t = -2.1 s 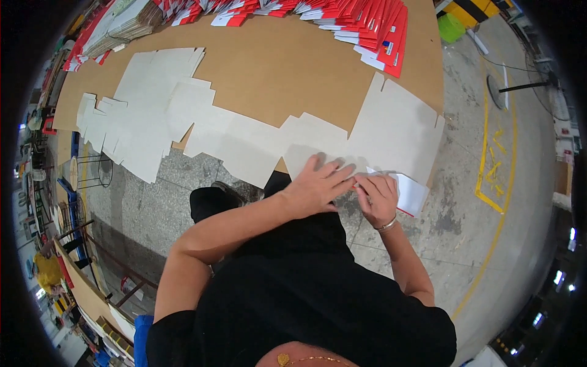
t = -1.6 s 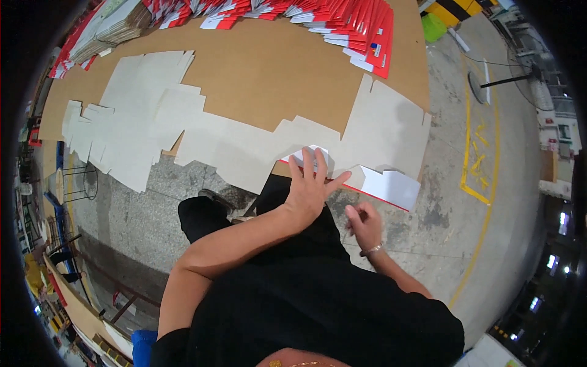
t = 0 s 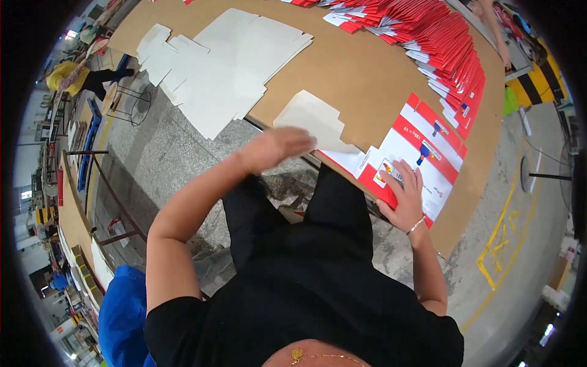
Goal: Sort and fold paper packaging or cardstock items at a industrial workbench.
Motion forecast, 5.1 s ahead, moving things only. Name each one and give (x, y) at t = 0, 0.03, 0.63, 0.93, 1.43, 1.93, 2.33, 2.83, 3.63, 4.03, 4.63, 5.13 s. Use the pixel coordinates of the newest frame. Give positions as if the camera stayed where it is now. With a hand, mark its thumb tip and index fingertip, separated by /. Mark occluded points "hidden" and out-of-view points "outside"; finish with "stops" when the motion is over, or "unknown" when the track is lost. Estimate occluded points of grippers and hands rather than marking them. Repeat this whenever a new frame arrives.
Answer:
red and white carton blank: (404, 161) (403, 161) (413, 161) (410, 160) (413, 158) (417, 159) (447, 170) (471, 156) (480, 105) (474, 95) stops
red and white carton blank: (225, 69) (225, 69) (225, 69) (225, 69) (225, 69) (225, 69) (225, 69) (225, 69) (225, 69) (225, 69) (318, 107) (375, 152)
left hand: (301, 159)/(315, 142) (298, 153)/(313, 134) (345, 158)/(368, 144) (352, 171)/(368, 150) (356, 171)/(373, 151) (366, 160)/(379, 139) (347, 120)/(349, 96) (338, 119)/(343, 99) (348, 121)/(354, 101) (335, 121)/(338, 98) (330, 139)/(330, 107) (319, 180)/(353, 169)
right hand: (380, 200)/(383, 173) (380, 201)/(383, 174) (382, 198)/(371, 182) (379, 200)/(366, 187) (377, 200)/(377, 177) (377, 198)/(376, 175) (436, 228)/(451, 211) (478, 197)/(490, 184) (481, 90)/(481, 93) (460, 122)/(464, 119) (323, 196)/(314, 167) (386, 221)/(388, 206)

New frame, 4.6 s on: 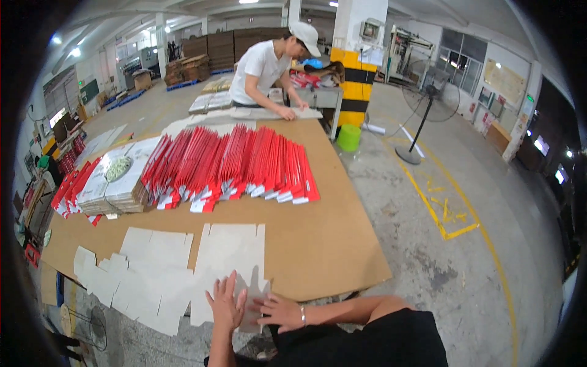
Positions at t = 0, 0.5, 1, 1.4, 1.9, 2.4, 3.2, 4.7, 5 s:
red and white carton blank: (225, 280) (280, 279) (263, 287) (254, 286) (261, 284) (260, 271) (279, 272) (282, 268) (282, 268)
left hand: (246, 295)/(231, 275) (265, 325)/(277, 300) (295, 300)/(291, 291) (273, 286)/(267, 271) (322, 293)/(314, 272) (302, 299)/(297, 296) (259, 294)/(251, 284) (267, 298)/(263, 281) (269, 297)/(266, 280)
right hand: (277, 332)/(253, 319) (332, 308)/(321, 299) (321, 282)/(315, 269) (303, 296)/(293, 290) (323, 282)/(313, 273) (303, 277)/(297, 267) (311, 294)/(295, 286) (301, 299)/(285, 300) (299, 301)/(283, 291)

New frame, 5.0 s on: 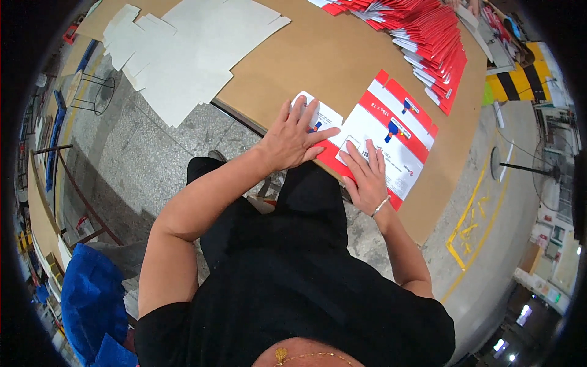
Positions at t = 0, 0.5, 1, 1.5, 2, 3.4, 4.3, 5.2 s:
red and white carton blank: (378, 141) (380, 142) (405, 147) (454, 127) (427, 93) (459, 102) stops
red and white carton blank: (191, 55) (191, 55) (191, 55) (191, 55) (191, 55) (331, 135) (337, 138) (344, 121)
left hand: (323, 148)/(337, 127) (329, 137)/(342, 117) (314, 100)/(317, 75) (302, 101)/(309, 78) (299, 107)/(304, 85) (351, 174)/(347, 161) (350, 179)/(366, 167) (284, 142)/(297, 118)
right hand: (346, 178)/(342, 154) (344, 178)/(341, 154) (424, 201)/(437, 184) (466, 161)/(472, 155) (442, 120)/(444, 120) (401, 203)/(411, 194) (365, 196)/(366, 188) (335, 159)/(339, 131)

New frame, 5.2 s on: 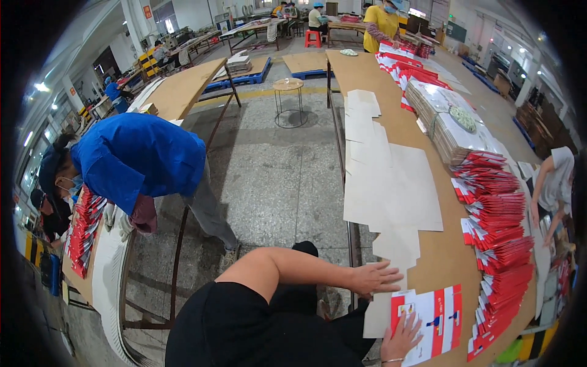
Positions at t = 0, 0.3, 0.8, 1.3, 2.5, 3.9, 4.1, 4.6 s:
red and white carton blank: (417, 312) (415, 337) (425, 328) (434, 315) (442, 329) (437, 350) outside (484, 348)
left hand: (377, 294)/(399, 289) (387, 304)/(391, 302) (379, 303)/(389, 300) (402, 267)/(402, 242) (390, 312)/(411, 308) (411, 287)/(426, 277) stops
right hand: (388, 330)/(408, 316) (401, 355)/(420, 341) (393, 345)/(410, 334) (391, 343)/(409, 329) (386, 339)/(395, 325) outside outside (486, 350)/(488, 351)

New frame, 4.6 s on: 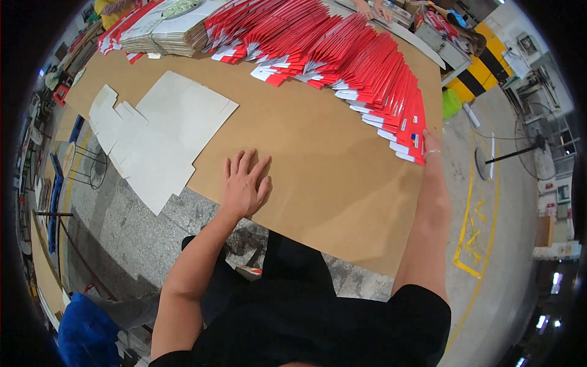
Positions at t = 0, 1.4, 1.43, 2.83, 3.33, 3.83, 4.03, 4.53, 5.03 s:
red and white carton blank: (163, 136) (163, 136) (163, 136) (288, 189) (291, 207) (350, 112) (354, 101) (312, 193) (331, 205)
carton blank, plain side up: hidden hidden hidden hidden hidden (272, 177) (216, 155) (213, 163) (213, 163)
left hand: (265, 180)/(266, 158) (189, 176)/(188, 169) (205, 177)/(203, 170) (302, 242)/(312, 219) (265, 235)/(258, 226) (194, 178)/(183, 170) (144, 156)/(133, 152) (292, 234)/(309, 199) (336, 238)/(339, 227)
right hand: (419, 129)/(422, 127) (290, 234)/(282, 208) (289, 233)/(281, 206) (368, 255)/(372, 240) (370, 258)/(370, 244) (404, 235)/(409, 227) (404, 236)/(408, 226) (367, 251)/(369, 238) (370, 236)/(379, 223)

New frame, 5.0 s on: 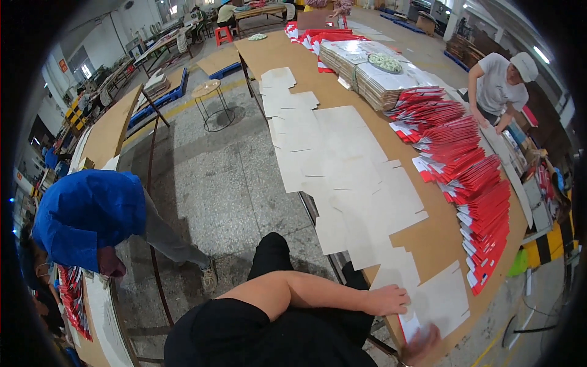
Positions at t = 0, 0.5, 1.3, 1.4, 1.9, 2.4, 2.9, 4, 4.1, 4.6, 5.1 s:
red and white carton blank: (413, 289) (412, 292) (409, 281) (409, 282) (411, 297) (413, 310) (420, 297) (432, 301) stops
left hand: (392, 316)/(400, 310) (384, 308)/(407, 302) (367, 328)/(376, 316) (363, 299)/(372, 285) (374, 285)/(381, 277) (386, 301)/(396, 290) (386, 288)/(395, 281) (380, 290)/(406, 289) (380, 298)/(403, 291) (384, 297)/(403, 285) (390, 298)/(408, 287)
right hand: (417, 329)/(429, 323) (396, 329)/(400, 318) (401, 315)/(409, 301) (395, 311)/(403, 294) (412, 317)/(425, 298) (405, 324)/(413, 309) (408, 335)/(416, 321) (392, 326)/(393, 312) (390, 326)/(390, 312) (387, 325)/(387, 312) (387, 322)/(393, 307)

